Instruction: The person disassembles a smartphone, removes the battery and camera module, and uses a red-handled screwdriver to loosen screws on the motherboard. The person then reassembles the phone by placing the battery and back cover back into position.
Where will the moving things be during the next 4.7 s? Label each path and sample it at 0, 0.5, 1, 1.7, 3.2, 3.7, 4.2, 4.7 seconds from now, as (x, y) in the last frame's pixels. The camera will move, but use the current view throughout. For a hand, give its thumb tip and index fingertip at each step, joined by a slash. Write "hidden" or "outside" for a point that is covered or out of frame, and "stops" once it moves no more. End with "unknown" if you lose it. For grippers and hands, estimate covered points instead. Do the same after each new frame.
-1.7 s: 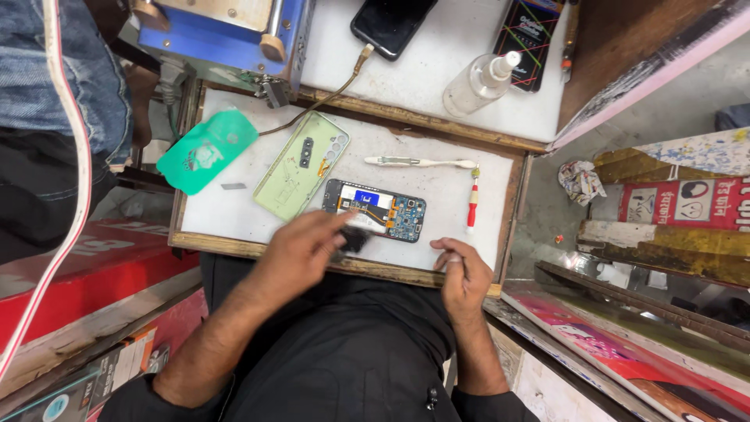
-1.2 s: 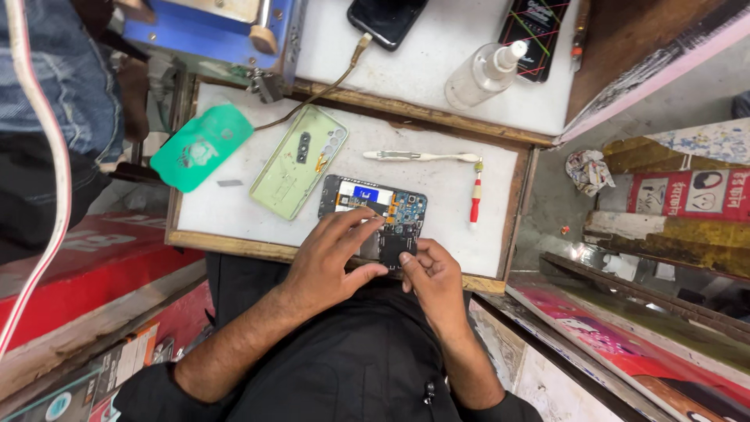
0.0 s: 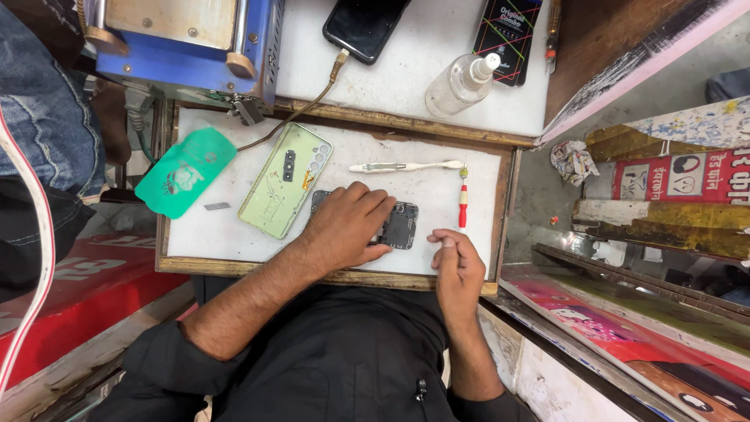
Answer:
black motherboard cover plate: (397, 225) (392, 226) (384, 223) (392, 246) (386, 234) (400, 230) (404, 222) (406, 216)
opened smartphone with exposed battery: (364, 218) (364, 218) (351, 218) (348, 241) (360, 233) (362, 225) (363, 213) (365, 210)
left hand: (383, 253)/(389, 200) (377, 254)/(383, 200) (370, 251)/(376, 201) (385, 250)/(378, 236) (374, 245)/(381, 208) (373, 242)/(388, 228) (380, 223)/(392, 212) (387, 218)/(394, 206)
right hand: (448, 239)/(435, 233) (394, 249)/(405, 224) (384, 248)/(396, 225) (389, 255)/(394, 242) (389, 237)/(402, 204) (426, 224)/(415, 216) (412, 223)/(408, 209) (408, 216)/(409, 205)

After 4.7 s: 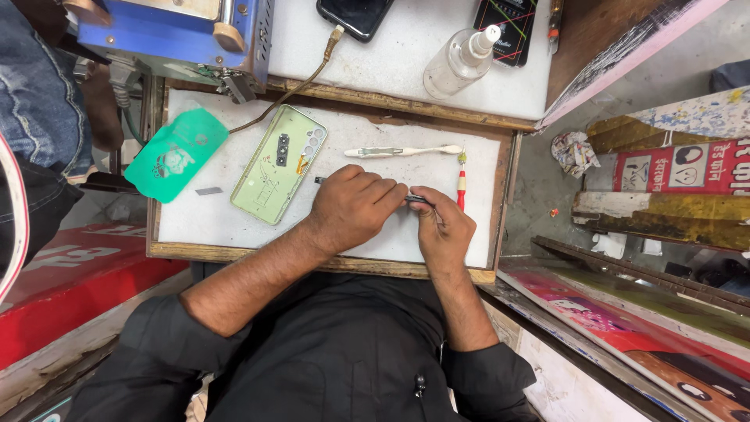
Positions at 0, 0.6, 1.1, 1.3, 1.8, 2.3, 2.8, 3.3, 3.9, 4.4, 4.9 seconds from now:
black motherboard cover plate: (415, 199) (417, 203) (417, 206) (413, 214) (405, 214) (412, 238) (403, 233) (406, 209) stops
opened smartphone with exposed battery: (373, 191) (377, 192) (374, 194) (373, 202) (372, 209) (362, 231) (361, 225) (375, 207) (369, 207) stops
left hand: (396, 200)/(402, 187) (387, 206)/(404, 190) (393, 208)/(403, 191) (387, 231)/(401, 212) (384, 244)/(399, 222) (407, 242)/(406, 229) (407, 229)/(405, 221) (376, 242)/(399, 191) outside (342, 417)/(377, 398) (372, 270)/(389, 239)
right hand: (416, 199)/(418, 188) (417, 203)/(421, 189) (419, 206)/(414, 192) (419, 223)/(416, 203) (421, 222)/(427, 189) (418, 244)/(412, 229) (415, 239)/(417, 222) (424, 218)/(439, 190) (405, 235)/(411, 207) (405, 236)/(410, 209) (403, 237)/(413, 215)

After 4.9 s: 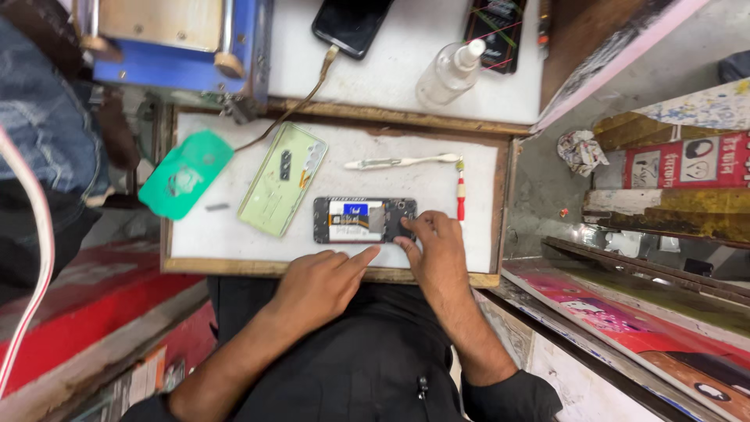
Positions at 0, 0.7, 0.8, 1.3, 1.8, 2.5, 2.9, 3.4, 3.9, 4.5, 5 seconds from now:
red-handled screwdriver: (461, 195) (461, 195) (461, 195) (461, 195) (461, 195) (461, 195) (468, 179) (353, 256) (233, 189) (218, 189) (232, 176)
white toothbrush: (402, 162) (402, 162) (402, 162) (402, 162) (402, 162) (402, 162) (402, 162) (402, 162) (400, 150) (446, 143) (443, 137)
left hand: (364, 276)/(379, 245) (382, 270)/(392, 240) (381, 268)/(391, 238) (380, 268)/(388, 236) (380, 269)/(387, 231) (283, 205)/(280, 189) (295, 218)/(294, 203) (321, 254)/(328, 237) (225, 211)/(213, 190) (221, 199)/(214, 191) (244, 185)/(224, 181)
right hand: (397, 242)/(405, 221) (412, 242)/(419, 198) (411, 242)/(416, 197) (398, 246)/(398, 190) (393, 238)/(395, 186) (441, 201)/(454, 181) (465, 197)/(479, 175) (363, 277)/(361, 261) (434, 159)/(436, 140) (444, 192)/(445, 175) (379, 229)/(384, 191)

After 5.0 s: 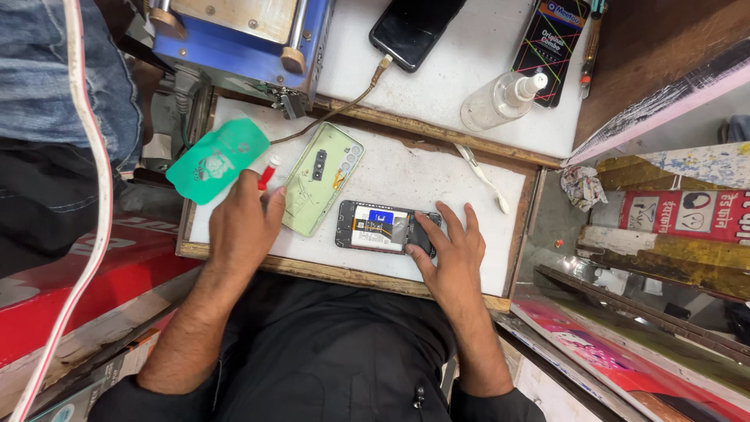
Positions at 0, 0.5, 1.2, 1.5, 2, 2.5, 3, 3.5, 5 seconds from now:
red-handled screwdriver: (265, 179) (243, 202) (284, 181) (280, 179) (350, 190) (397, 183) (399, 181) (403, 184) hidden
left hand: (280, 192)/(260, 186) (266, 197)/(234, 177) (299, 187)/(270, 156) (296, 184)/(262, 153) (363, 200)/(329, 160) (405, 191)/(389, 153) (407, 190)/(395, 153) (410, 192)/(402, 159) (422, 202)/(447, 187)
right hand: (407, 253)/(418, 216) (405, 253)/(417, 210) (410, 252)/(423, 205) (409, 252)/(424, 205) (411, 249)/(426, 202) (411, 248)/(425, 200) (409, 247)/(423, 199) (410, 247)/(425, 200) (409, 247)/(426, 205)

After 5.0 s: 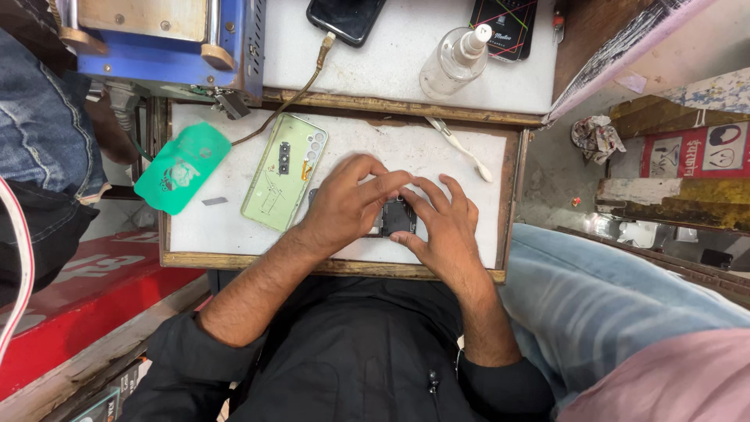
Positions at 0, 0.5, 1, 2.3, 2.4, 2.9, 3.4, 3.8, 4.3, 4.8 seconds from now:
red-handled screwdriver: hidden hidden hidden (344, 177) (288, 174) (235, 154) (243, 162) (357, 201) (370, 210) (392, 234)
left hand: (392, 195)/(412, 177) (389, 199)/(410, 176) (389, 193)/(410, 170) (356, 183)/(340, 149) (302, 177)/(260, 146) (254, 156)/(201, 124) (265, 164)/(209, 128) (365, 211)/(338, 166) (381, 221)/(358, 179) (400, 240)/(387, 219)
right hand: (392, 242)/(405, 195) (393, 240)/(413, 186) (394, 237)/(416, 188) (401, 239)/(420, 182) (403, 242)/(422, 182) (403, 238)/(420, 178) (403, 238)/(420, 177) (410, 236)/(417, 215) (407, 237)/(410, 229) (409, 240)/(413, 235)

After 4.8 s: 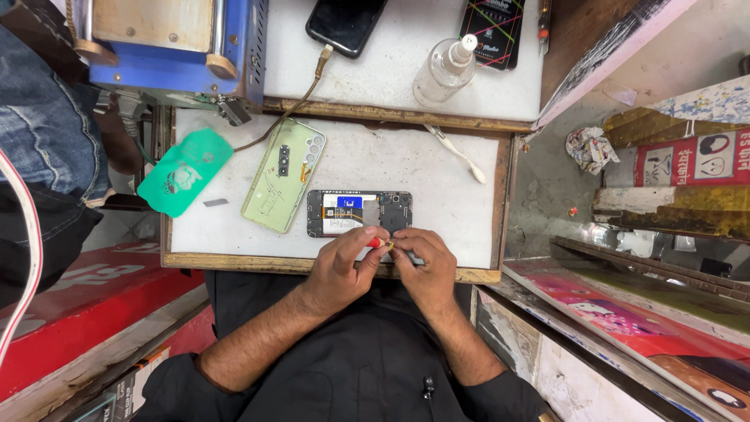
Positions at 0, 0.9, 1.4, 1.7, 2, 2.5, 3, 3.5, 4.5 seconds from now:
red-handled screwdriver: (376, 243) (381, 243) (383, 244) (379, 239) (369, 227) (373, 227) (379, 227) (390, 239) hidden
left hand: (385, 248)/(371, 228) (392, 248)/(376, 230) (394, 249)/(383, 235) (393, 245)/(375, 223) (385, 233)/(364, 213) (384, 231)/(368, 212) (389, 235)/(376, 221) (391, 245)/(408, 242) (387, 241)/(415, 234)
right hand: (394, 249)/(399, 244) (395, 246)/(400, 241) (397, 248)/(400, 241) (395, 247)/(401, 241) (392, 246)/(400, 226) (393, 238)/(393, 222) (394, 240)/(394, 223) (397, 243)/(396, 225) (442, 220)/(428, 220)

